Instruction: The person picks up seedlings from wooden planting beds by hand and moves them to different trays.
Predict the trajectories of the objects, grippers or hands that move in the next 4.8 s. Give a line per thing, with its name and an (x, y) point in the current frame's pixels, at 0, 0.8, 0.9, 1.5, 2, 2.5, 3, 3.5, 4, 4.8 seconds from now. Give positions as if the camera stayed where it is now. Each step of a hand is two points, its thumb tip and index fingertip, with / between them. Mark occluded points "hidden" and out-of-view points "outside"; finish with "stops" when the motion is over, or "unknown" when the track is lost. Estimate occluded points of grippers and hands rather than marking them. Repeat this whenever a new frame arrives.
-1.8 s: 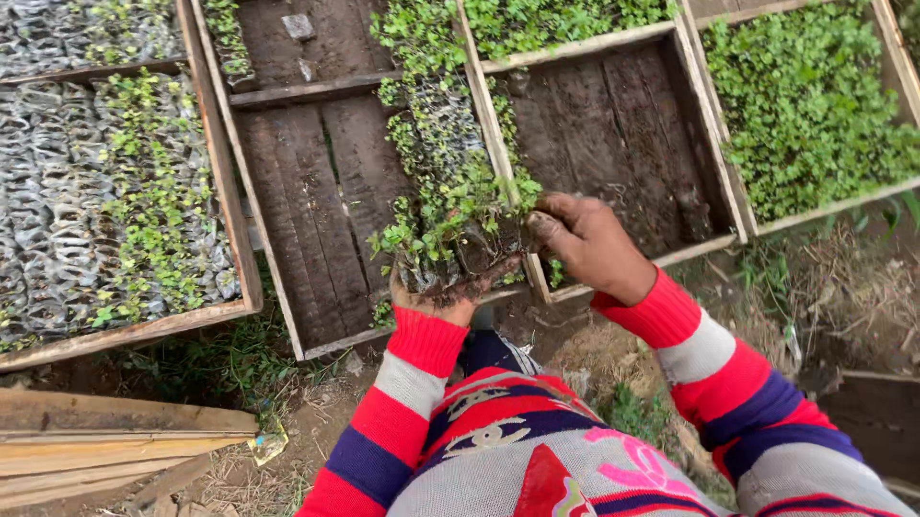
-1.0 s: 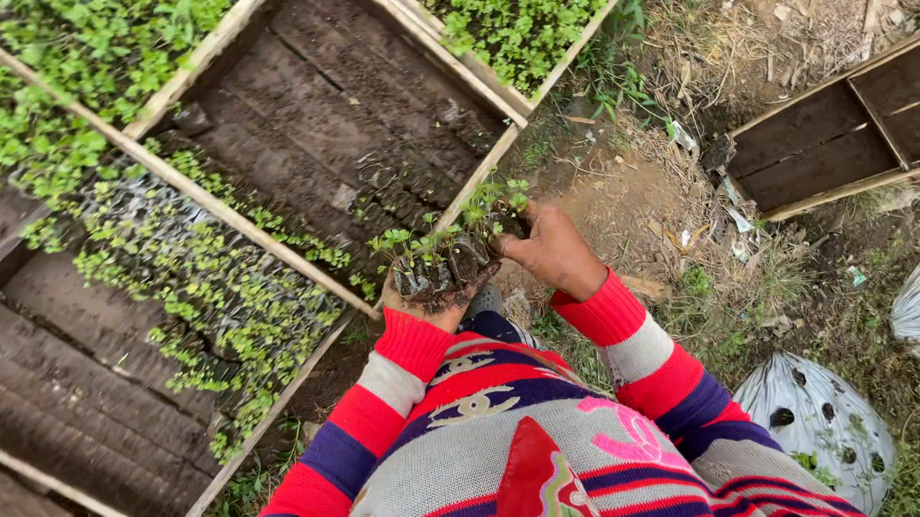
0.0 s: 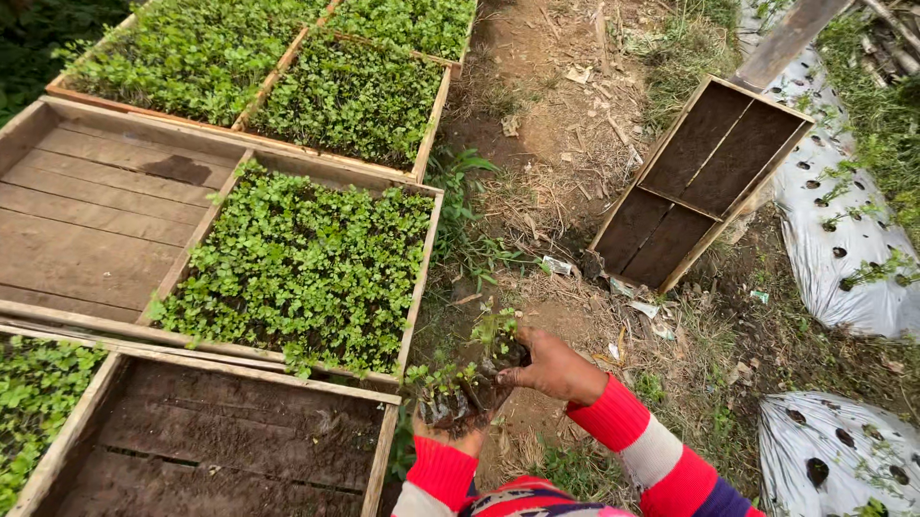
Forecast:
bunch of seedlings in plastic sleeves: (460, 385) (372, 298) (367, 295) (348, 311) (373, 327) (369, 292) (377, 280) (376, 267) (376, 259) (343, 189)
left hand: (395, 344)/(421, 321) (333, 303)/(345, 271) (329, 303)/(339, 271) (336, 317)/(340, 292) (355, 322)/(338, 309) (356, 299)/(358, 281) (363, 286)/(367, 270) (364, 275)/(367, 253) (366, 281)/(358, 264) (352, 253)/(349, 245)
right hand: (484, 388)/(498, 351) (386, 283)/(393, 250) (372, 284)/(380, 251) (388, 194)/(348, 184) (385, 201)/(357, 212) (374, 205)/(366, 218) (377, 200)/(362, 218) (363, 188)/(347, 203) (383, 229)/(377, 231) (372, 199)/(341, 192)

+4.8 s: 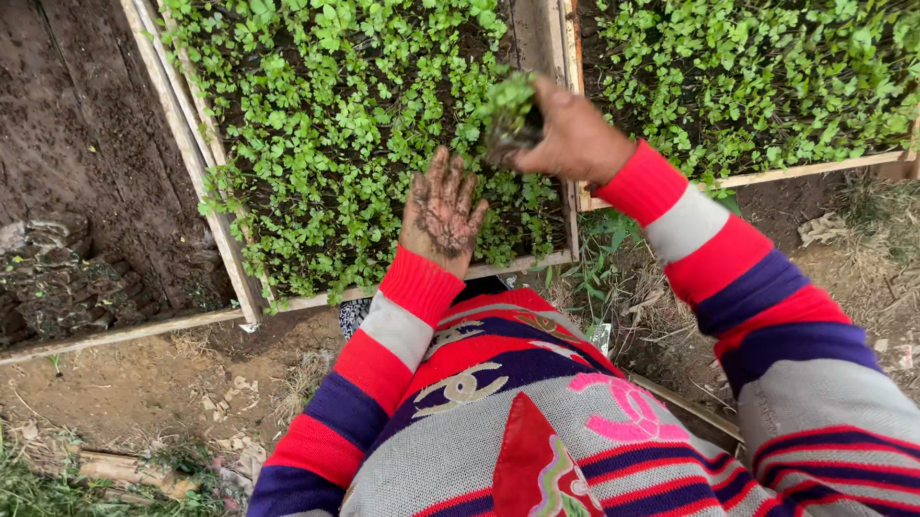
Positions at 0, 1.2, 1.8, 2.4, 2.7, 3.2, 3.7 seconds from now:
left hand: (414, 184)/(442, 161) (276, 287)/(301, 255) (265, 276)/(292, 245) (272, 276)/(300, 245) (266, 287)/(291, 253) (265, 332)/(282, 308) (288, 472)/(304, 462)
right hand: (508, 179)/(512, 113) (560, 99)/(517, 88) (577, 222)/(548, 194) (590, 253)/(553, 221) (594, 267)/(556, 234) (542, 177)/(531, 152) (291, 311)/(264, 308)

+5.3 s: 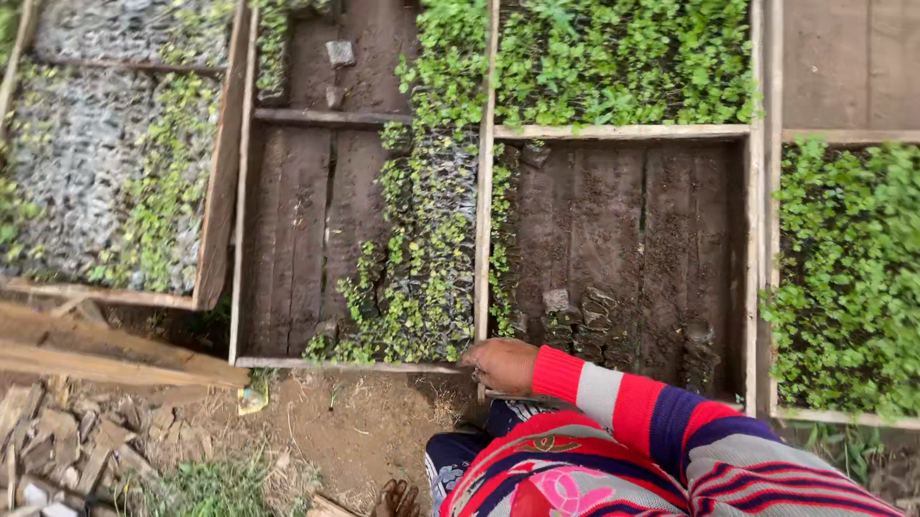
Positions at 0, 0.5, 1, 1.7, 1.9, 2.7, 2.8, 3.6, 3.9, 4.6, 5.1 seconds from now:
clump of leafy seedlings with soil plugs: hidden (396, 96) (396, 96) (402, 80) (400, 79) (402, 96) (400, 97) (407, 109) (367, 114) (350, 221) (284, 184)
right hand: (477, 385)/(473, 376) (507, 349)/(495, 336) (342, 162)/(328, 157) (406, 140)/(405, 129) (412, 140)/(411, 131) (411, 138)/(415, 131) (414, 135)/(415, 128) (431, 143)/(411, 129) (395, 139)/(388, 124) (357, 179)/(360, 189) (412, 93)/(404, 50)

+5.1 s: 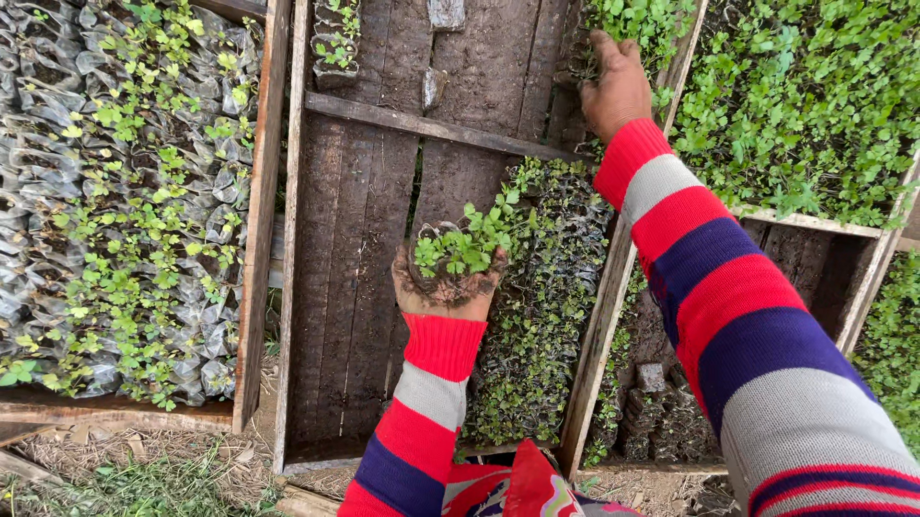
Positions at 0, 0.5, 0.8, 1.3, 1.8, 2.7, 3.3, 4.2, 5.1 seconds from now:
clump of leafy seedlings with soil plugs: (457, 256) (428, 223) (420, 220) (463, 279) (581, 389) outside outside (796, 491) outside
small clump of green seedlings: (601, 46) (594, 48) (584, 55) (587, 84) (754, 381) outside outside outside outside
left hand: (401, 257)/(440, 230) (384, 238)/(431, 196) (379, 237)/(409, 203) (415, 266)/(445, 253) (585, 348)/(589, 354) outside (692, 503)/(686, 515) (827, 470)/(824, 498) outside
right hand: (582, 98)/(596, 33) (563, 104)/(583, 38) (568, 129)/(575, 69) (555, 147)/(578, 101) (652, 375)/(668, 295) outside outside outside outside

